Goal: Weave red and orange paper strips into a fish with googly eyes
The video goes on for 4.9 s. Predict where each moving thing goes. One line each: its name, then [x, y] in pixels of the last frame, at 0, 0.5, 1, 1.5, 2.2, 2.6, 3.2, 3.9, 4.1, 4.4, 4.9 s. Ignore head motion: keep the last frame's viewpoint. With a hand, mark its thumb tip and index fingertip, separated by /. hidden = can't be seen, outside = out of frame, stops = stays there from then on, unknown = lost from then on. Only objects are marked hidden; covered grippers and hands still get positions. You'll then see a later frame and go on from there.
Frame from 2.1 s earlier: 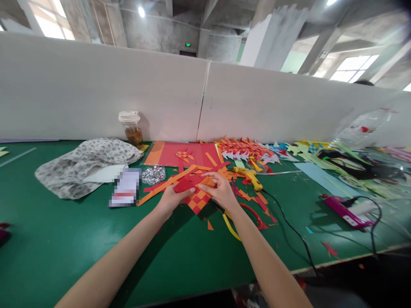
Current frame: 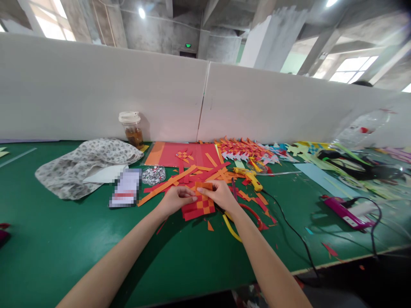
left hand: [199, 199]/[196, 197] [198, 195]/[192, 193] [198, 194]/[188, 197] [198, 195]/[187, 198] [198, 192]/[197, 189] [198, 191]/[196, 190] [199, 194]/[198, 191] [198, 192]/[189, 197] [198, 193]/[190, 192] [199, 197]/[193, 193] [200, 203]/[195, 199]
right hand: [198, 189]/[203, 194] [200, 185]/[203, 175] [198, 190]/[200, 188] [201, 184]/[202, 186] [199, 186]/[199, 188] [199, 186]/[199, 189] [198, 188]/[200, 189] [198, 190]/[199, 192] [199, 189]/[199, 191] [199, 188]/[201, 190] [197, 193]/[199, 193]

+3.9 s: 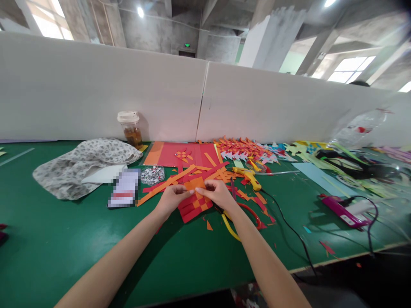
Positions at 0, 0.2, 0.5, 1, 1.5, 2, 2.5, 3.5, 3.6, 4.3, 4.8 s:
red and orange woven paper piece: [195, 201] [195, 201] [197, 198] [199, 204] [200, 193] [196, 190] [201, 198] [201, 195] [201, 195] [200, 194] [198, 192]
left hand: [196, 192]/[188, 197] [196, 192]/[189, 191] [198, 196]/[192, 193] [199, 203]/[194, 199] [201, 203]/[196, 189] [188, 182]/[181, 178] [197, 193]/[191, 184] [198, 190]/[195, 190] [198, 190]/[195, 190] [201, 197]/[197, 188] [198, 190]/[196, 187]
right hand: [197, 189]/[198, 191] [197, 189]/[198, 191] [198, 188]/[200, 189] [196, 192]/[198, 192] [202, 183]/[204, 183] [197, 193]/[200, 185] [199, 188]/[196, 187] [198, 187]/[197, 185] [198, 187]/[198, 185] [199, 186]/[200, 188] [198, 188]/[202, 189]

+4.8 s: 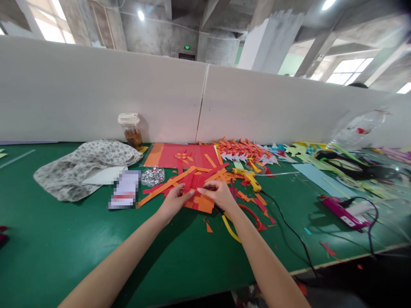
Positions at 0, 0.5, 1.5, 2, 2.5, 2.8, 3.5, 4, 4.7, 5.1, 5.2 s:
red and orange woven paper piece: [198, 193] [198, 192] [193, 193] [193, 194] [197, 194] [199, 196] [203, 202] [205, 205] [200, 195] stops
left hand: [198, 191]/[196, 188] [199, 191]/[193, 192] [194, 189]/[193, 187] [195, 190]/[193, 187] [197, 193]/[193, 188] [196, 193]/[190, 192] [201, 199]/[194, 198] [201, 196]/[199, 199] [198, 195]/[193, 193] [199, 197]/[194, 197] [199, 197]/[196, 195]
right hand: [198, 189]/[202, 191] [197, 188]/[201, 190] [195, 192]/[197, 190] [196, 196]/[197, 190] [197, 193]/[200, 193] [198, 192]/[197, 190] [198, 192]/[197, 190] [198, 191]/[200, 192] [199, 190]/[201, 180] stops

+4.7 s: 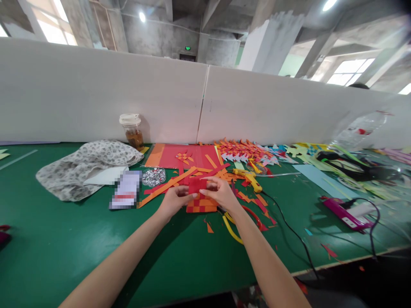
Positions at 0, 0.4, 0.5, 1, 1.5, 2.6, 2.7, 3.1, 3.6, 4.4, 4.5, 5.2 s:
red and orange woven paper piece: [201, 196] [201, 197] [201, 197] [197, 197] [195, 196] [192, 190] [190, 188] [190, 187] [193, 190] [196, 204] [196, 204] [195, 186]
left hand: [199, 195]/[193, 194] [200, 197]/[195, 197] [200, 197]/[197, 195] [197, 193]/[196, 189] [196, 190]/[195, 187] [196, 192]/[191, 185] [194, 190]/[190, 185] [194, 187]/[189, 181] [195, 189]/[191, 184] [193, 203]/[191, 200] [191, 204]/[189, 201] [195, 190]/[192, 186]
right hand: [200, 191]/[201, 180] [201, 189]/[202, 181] [201, 189]/[202, 181] [197, 192]/[198, 183] [198, 194]/[198, 185] [197, 195]/[199, 182] [197, 196]/[199, 183] [199, 190]/[198, 183] [198, 192]/[200, 189] [200, 202]/[202, 201] [200, 202]/[202, 200] [201, 189]/[203, 184]

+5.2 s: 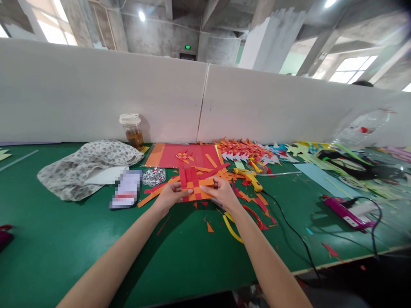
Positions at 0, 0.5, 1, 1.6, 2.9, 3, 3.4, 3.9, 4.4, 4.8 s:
red and orange woven paper piece: [195, 186] [193, 185] [193, 184] [192, 183] [188, 181] [188, 180] [189, 180] [190, 181] [190, 180] [194, 182]
right hand: [201, 188]/[203, 183] [201, 192]/[207, 179] [202, 189]/[207, 177] [203, 186]/[208, 176] [199, 186]/[200, 183] [202, 182]/[203, 181] [199, 185]/[200, 180] [199, 186]/[200, 184] [200, 184]/[206, 171] [200, 185]/[208, 168]

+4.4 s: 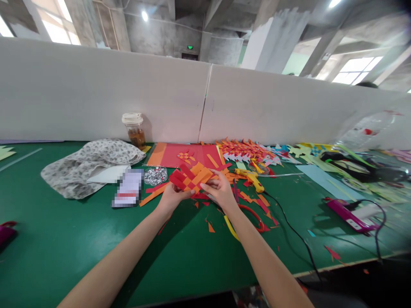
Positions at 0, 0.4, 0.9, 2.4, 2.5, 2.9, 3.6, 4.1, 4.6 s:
red and orange woven paper piece: [192, 180] [195, 182] [195, 194] [193, 191] [192, 190] [193, 191] [189, 219] [189, 209] [189, 206]
left hand: [198, 191]/[192, 181] [201, 196]/[195, 184] [195, 187]/[190, 189] [196, 189]/[190, 183] [195, 188]/[188, 182] [196, 189]/[190, 181] [200, 205]/[195, 206] [196, 190]/[198, 192] [195, 188]/[190, 194]
right hand: [202, 184]/[208, 171] [202, 185]/[210, 169] [200, 187]/[204, 173] [202, 184]/[208, 170] [203, 183]/[211, 170] [204, 185]/[211, 172] [196, 193]/[193, 183] [204, 182]/[198, 193] [203, 183]/[200, 192]

